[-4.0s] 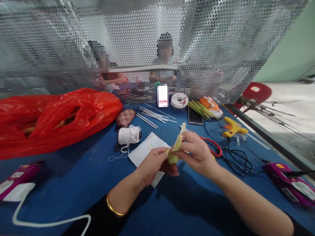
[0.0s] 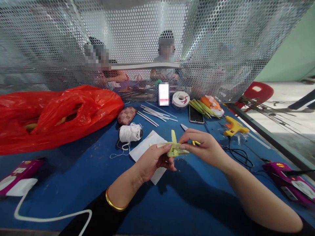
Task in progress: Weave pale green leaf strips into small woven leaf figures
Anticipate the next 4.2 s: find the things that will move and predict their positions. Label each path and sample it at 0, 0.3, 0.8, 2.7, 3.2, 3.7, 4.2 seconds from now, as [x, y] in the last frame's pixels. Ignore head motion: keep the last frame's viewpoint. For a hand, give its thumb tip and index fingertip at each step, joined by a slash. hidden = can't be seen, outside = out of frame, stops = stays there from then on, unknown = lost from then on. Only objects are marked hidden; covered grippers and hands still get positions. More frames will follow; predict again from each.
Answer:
pale green leaf strips being woven: [174, 149] [173, 150] [174, 150] [171, 150] [173, 150] [175, 142] [177, 141]
left hand: [174, 144]/[176, 154] [175, 144]/[175, 155] [175, 144]/[175, 156] [168, 141]/[173, 143] [171, 142]/[175, 157] [170, 146]/[171, 150] [171, 143]/[176, 150]
right hand: [180, 145]/[179, 148] [178, 147]/[177, 151] [178, 147]/[179, 149] [173, 143]/[173, 147] [169, 157]/[169, 149] [172, 146]/[171, 140] [172, 146]/[174, 139]

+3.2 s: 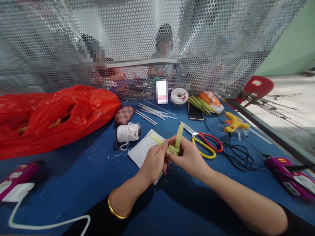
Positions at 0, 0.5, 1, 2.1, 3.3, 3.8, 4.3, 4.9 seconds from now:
pale green leaf strips being woven: [172, 149] [174, 141] [176, 140] [171, 146] [167, 144] [169, 146] [171, 151] [172, 159]
left hand: [169, 141]/[174, 156] [168, 144]/[170, 149] [170, 142]/[174, 149] [166, 136]/[169, 140] [179, 149]/[174, 147] [175, 152]/[168, 153] [176, 151]/[174, 154] [183, 160]/[175, 167]
right hand: [168, 156]/[167, 148] [170, 145]/[169, 139] [170, 145]/[172, 137] [179, 135]/[173, 140] [171, 143]/[175, 145] [173, 143]/[172, 141] [173, 140]/[176, 146] [174, 141]/[178, 149]

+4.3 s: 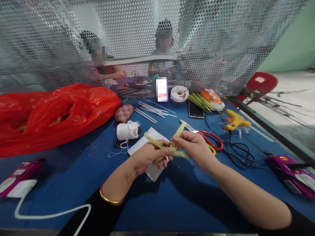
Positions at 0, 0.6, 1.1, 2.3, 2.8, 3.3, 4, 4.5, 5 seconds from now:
pale green leaf strips being woven: [170, 149] [171, 157] [177, 166] [178, 165] [176, 164] [177, 168] [175, 161] [170, 155] [174, 153]
left hand: [175, 149]/[173, 152] [182, 159]/[174, 165] [188, 164]/[183, 171] [186, 162]/[188, 168] [185, 156]/[190, 167] [190, 161]/[186, 177] [185, 154]/[187, 166] [177, 146]/[178, 157] [176, 146]/[178, 157]
right hand: [172, 138]/[175, 145] [173, 139]/[177, 147] [173, 143]/[177, 148] [170, 144]/[177, 148] [171, 141]/[180, 147] [173, 140]/[179, 145] [171, 137]/[175, 144] [175, 148]/[180, 154] [177, 138]/[182, 145]

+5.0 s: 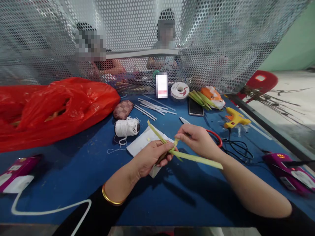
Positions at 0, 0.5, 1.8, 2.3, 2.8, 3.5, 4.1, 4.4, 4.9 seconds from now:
pale green leaf strips being woven: [173, 150] [167, 144] [163, 144] [169, 147] [169, 145] [164, 138] [165, 137] [162, 136] [167, 135]
left hand: [175, 143]/[177, 154] [167, 137]/[171, 142] [164, 135]/[165, 142] [176, 142]/[171, 145] [176, 150]/[172, 152] [175, 143]/[170, 141] [173, 140]/[168, 141] [164, 129]/[169, 135] [169, 135]/[166, 131]
right hand: [176, 135]/[181, 142] [167, 152]/[169, 142] [166, 147]/[168, 145] [172, 141]/[175, 147] [173, 140]/[177, 146] [170, 141]/[177, 150] [174, 137]/[182, 146] [176, 134]/[176, 138] [166, 143]/[167, 151]

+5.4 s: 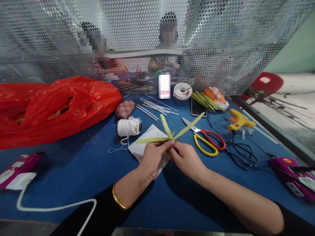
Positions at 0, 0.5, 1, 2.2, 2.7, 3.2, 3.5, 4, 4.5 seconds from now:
pale green leaf strips being woven: [171, 138] [163, 136] [165, 136] [176, 146] [177, 150] [174, 145] [170, 141] [171, 141] [176, 146]
left hand: [178, 142]/[176, 140] [168, 135]/[168, 139] [167, 137]/[165, 133] [184, 150]/[180, 153] [184, 154]/[177, 158] [177, 141]/[179, 146] [179, 142]/[177, 146] [177, 143]/[175, 148] [180, 142]/[180, 150]
right hand: [170, 146]/[172, 155] [167, 147]/[169, 154] [167, 152]/[168, 159] [175, 139]/[179, 145] [176, 138]/[183, 146] [181, 132]/[180, 141] [178, 142]/[183, 150] [179, 144]/[187, 152] [176, 137]/[180, 141]

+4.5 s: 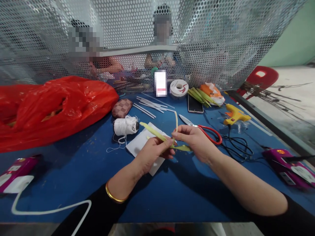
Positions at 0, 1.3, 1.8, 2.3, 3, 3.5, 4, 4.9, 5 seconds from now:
pale green leaf strips being woven: [172, 142] [164, 133] [164, 133] [169, 140] [168, 139] [171, 143] [171, 145] [174, 152] [174, 152]
left hand: [175, 138]/[176, 146] [167, 134]/[165, 129] [167, 133]/[165, 130] [173, 136]/[173, 143] [173, 140]/[172, 140] [177, 146]/[172, 151] [174, 139]/[179, 145] [183, 153]/[172, 163] [183, 153]/[171, 164]
right hand: [171, 134]/[175, 137] [162, 143]/[168, 154] [163, 147]/[164, 155] [170, 132]/[170, 137] [170, 135]/[170, 136] [171, 136]/[172, 141] [191, 112]/[181, 117] [170, 139]/[176, 146] [169, 140]/[175, 147]

